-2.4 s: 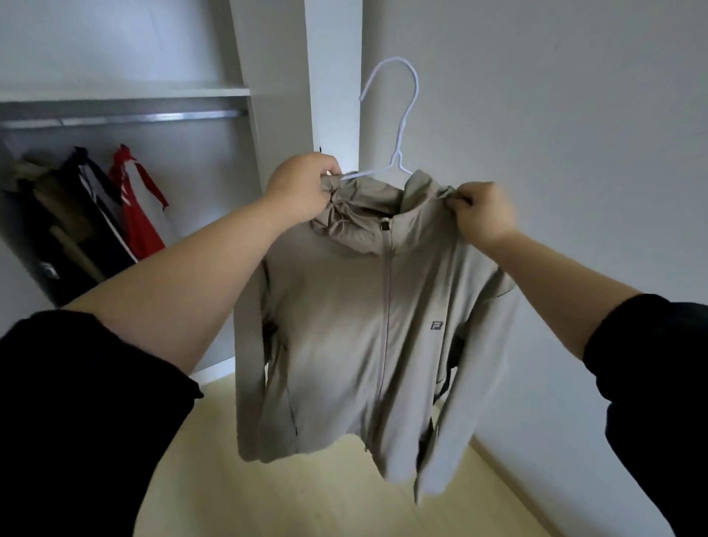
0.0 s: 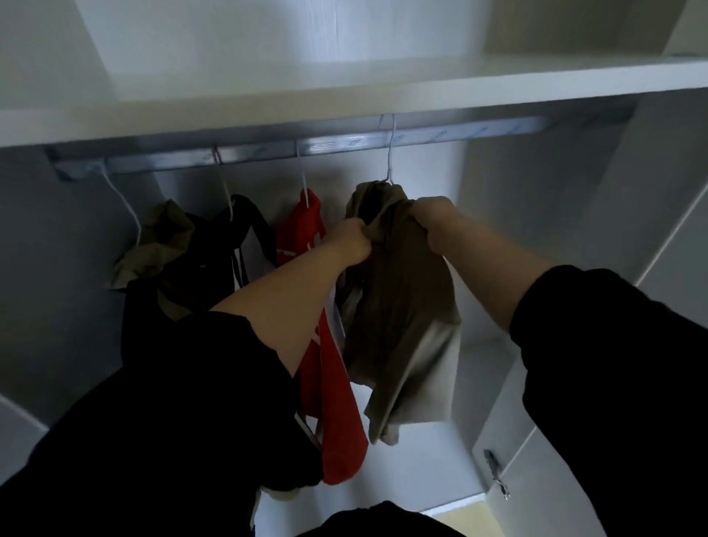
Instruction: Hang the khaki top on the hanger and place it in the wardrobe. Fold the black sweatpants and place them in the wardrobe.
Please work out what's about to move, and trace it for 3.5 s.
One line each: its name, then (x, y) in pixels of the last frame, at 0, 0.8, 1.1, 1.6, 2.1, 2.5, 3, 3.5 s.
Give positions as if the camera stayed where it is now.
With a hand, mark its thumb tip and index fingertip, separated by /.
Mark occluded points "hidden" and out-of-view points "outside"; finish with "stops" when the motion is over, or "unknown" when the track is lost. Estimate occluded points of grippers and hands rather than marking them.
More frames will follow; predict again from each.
khaki zip-up jacket: (400, 310) (410, 333) (440, 339) (562, 519) hidden hidden hidden hidden
left hand: (364, 236)/(368, 242) (382, 280)/(373, 252) (431, 315)/(422, 289) outside unknown
right hand: (413, 210)/(409, 211) (425, 325)/(427, 316) (479, 335)/(470, 320) outside unknown

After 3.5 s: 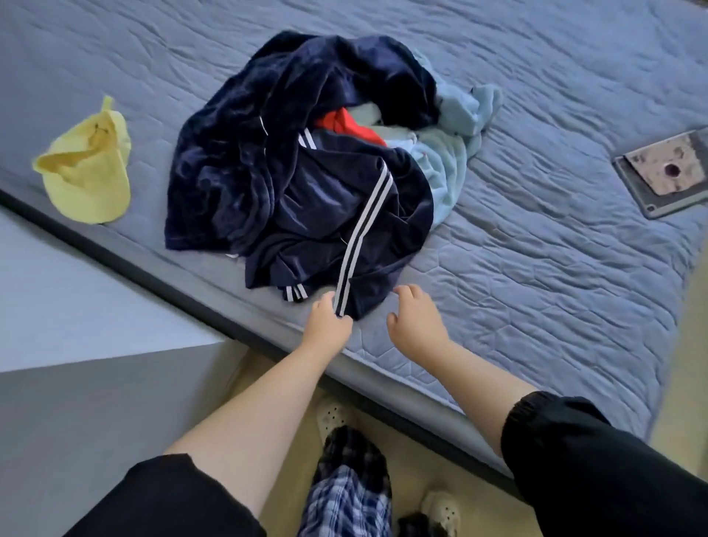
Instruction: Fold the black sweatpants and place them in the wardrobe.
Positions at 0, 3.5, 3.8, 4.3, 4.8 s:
black sweatpants with white stripes: (348, 221) outside outside outside hidden

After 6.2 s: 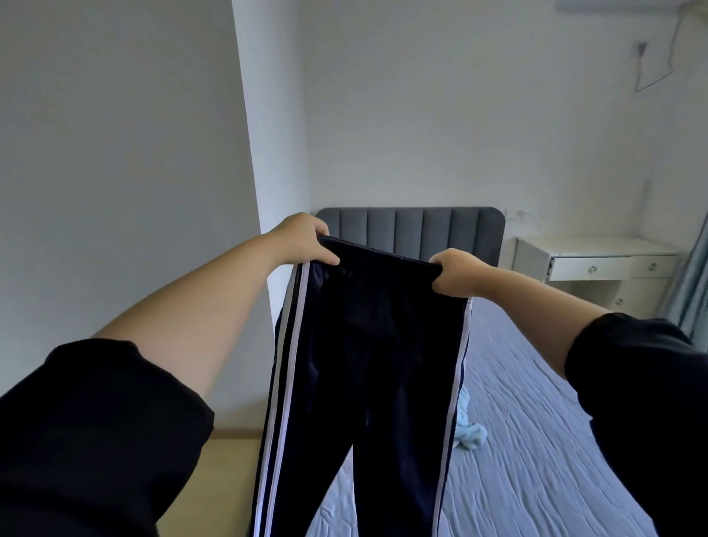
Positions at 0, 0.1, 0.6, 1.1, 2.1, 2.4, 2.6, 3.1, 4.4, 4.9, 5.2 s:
black sweatpants with white stripes: (371, 382) (369, 383) (354, 367) (365, 366) (348, 369) (346, 379) (354, 374) (351, 368) (311, 212) (330, 341) (339, 450)
left hand: (337, 262)/(322, 253) (324, 261)/(315, 250) (295, 243)/(287, 234) (333, 246)/(309, 242) (346, 249)/(358, 247) (343, 271)/(372, 259) (334, 248)/(328, 241) (341, 240)/(340, 239) (287, 91)/(287, 88) (310, 323)/(309, 321) (330, 516)/(331, 513)
right hand: (439, 283)/(435, 286) (436, 279)/(429, 286) (429, 241)/(433, 245) (390, 240)/(407, 250) (356, 275)/(354, 254) (375, 288)/(367, 271) (384, 275)/(370, 253) (383, 244)/(375, 238) (345, 93)/(338, 82) (355, 327)/(352, 318) (381, 518)/(374, 508)

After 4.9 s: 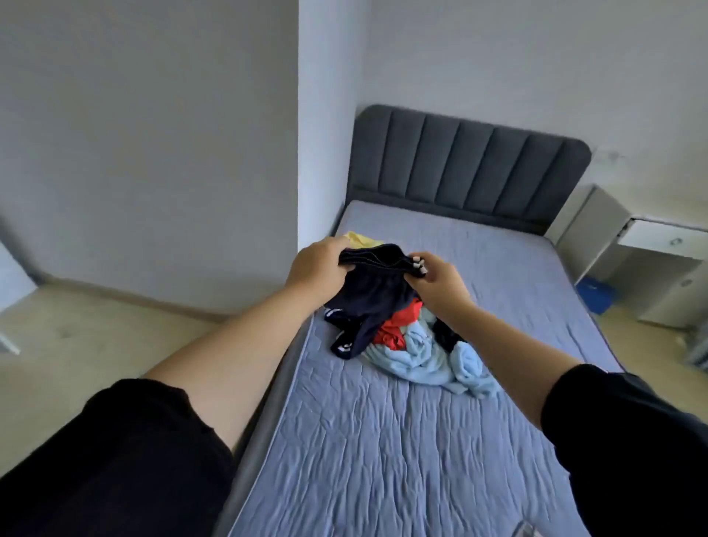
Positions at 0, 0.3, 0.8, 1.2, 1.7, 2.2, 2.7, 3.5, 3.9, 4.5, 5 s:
black sweatpants with white stripes: (371, 288) (354, 401) (345, 469) (343, 490) (344, 475) (346, 471) (341, 462) (340, 462) (346, 475) (395, 500) (399, 495)
left hand: (349, 261)/(348, 257) (334, 464)/(336, 462) (337, 515)/(333, 511) (336, 534)/(339, 530) (321, 484)/(310, 459) (345, 499)/(341, 497) (331, 492)/(323, 465) outside/(344, 509) outside outside (341, 486)/(331, 471)
right hand: (406, 277)/(403, 265) (388, 478)/(382, 468) (366, 519)/(369, 518) outside/(362, 533) (390, 484)/(406, 470) (371, 514)/(373, 517) (372, 496)/(387, 482) (378, 533)/(365, 507) (413, 521)/(410, 504) outside (414, 498)/(422, 483)

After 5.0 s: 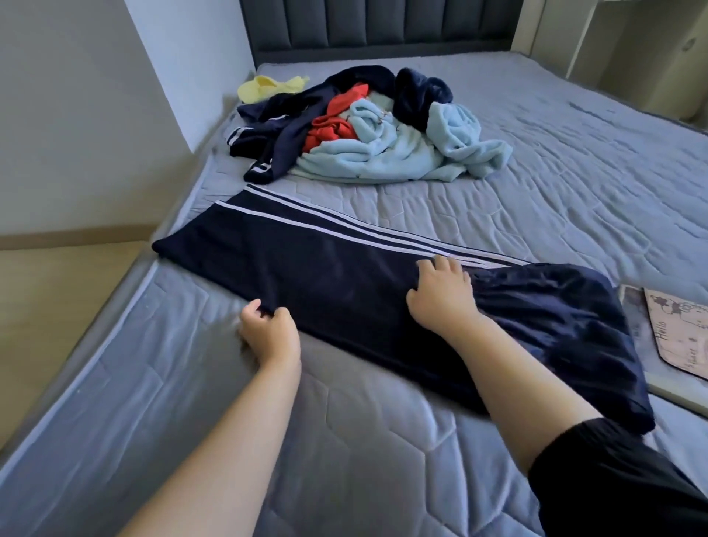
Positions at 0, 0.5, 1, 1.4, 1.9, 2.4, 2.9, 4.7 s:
black sweatpants with white stripes: (387, 299) (321, 286) (315, 244) (321, 266) (358, 288) (412, 308) (432, 317) (460, 283)
left hand: (277, 315)/(257, 301) (220, 255)/(215, 241) (180, 202)/(177, 167) (218, 234)/(194, 239) (273, 261)/(239, 227) (407, 283)/(410, 260) (427, 248)/(427, 247) (467, 253)/(490, 266)
right hand: (415, 288)/(422, 267) (319, 260)/(332, 236) (312, 178)/(317, 188) (311, 219)/(324, 199) (323, 257)/(335, 236) (493, 238)/(491, 255) (510, 280)/(521, 279) (532, 187)/(518, 197)

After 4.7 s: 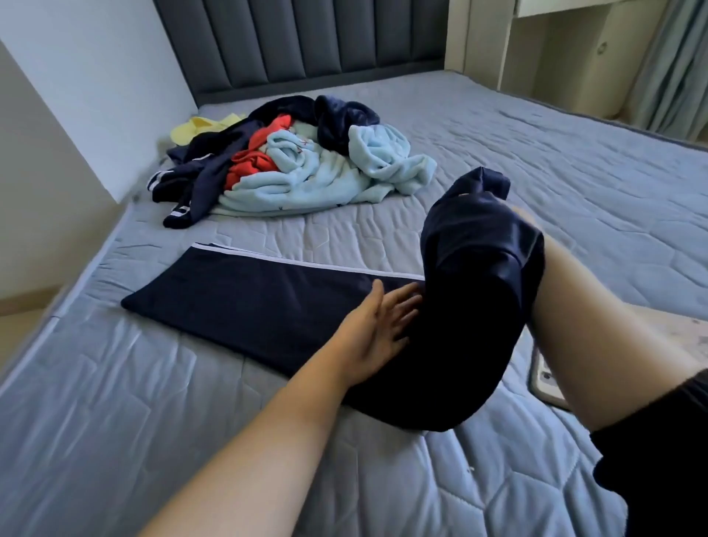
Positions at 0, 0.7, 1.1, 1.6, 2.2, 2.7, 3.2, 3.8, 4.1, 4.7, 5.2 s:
black sweatpants with white stripes: (376, 316) (316, 314) (315, 321) (340, 299) (292, 318) (301, 314) (296, 321) (291, 257) (183, 298) (185, 389) (199, 401)
left hand: (379, 282)/(411, 291) (292, 352)/(294, 339) (263, 338)/(223, 294) (371, 308)/(370, 297) (164, 356)/(239, 352) (234, 331)/(219, 333) (221, 366)/(191, 334) (234, 301)/(260, 292) (111, 326)/(137, 323) (116, 399)/(124, 401) (153, 370)/(138, 323)
right hand: (431, 205)/(421, 216) (392, 291)/(401, 329) (383, 315)/(389, 318) (403, 248)/(396, 257) (319, 258)/(317, 256) (332, 306)/(336, 315) (357, 310)/(364, 307) (296, 202)/(293, 200) (93, 331)/(108, 304) (200, 348)/(237, 346) (218, 358)/(239, 351)

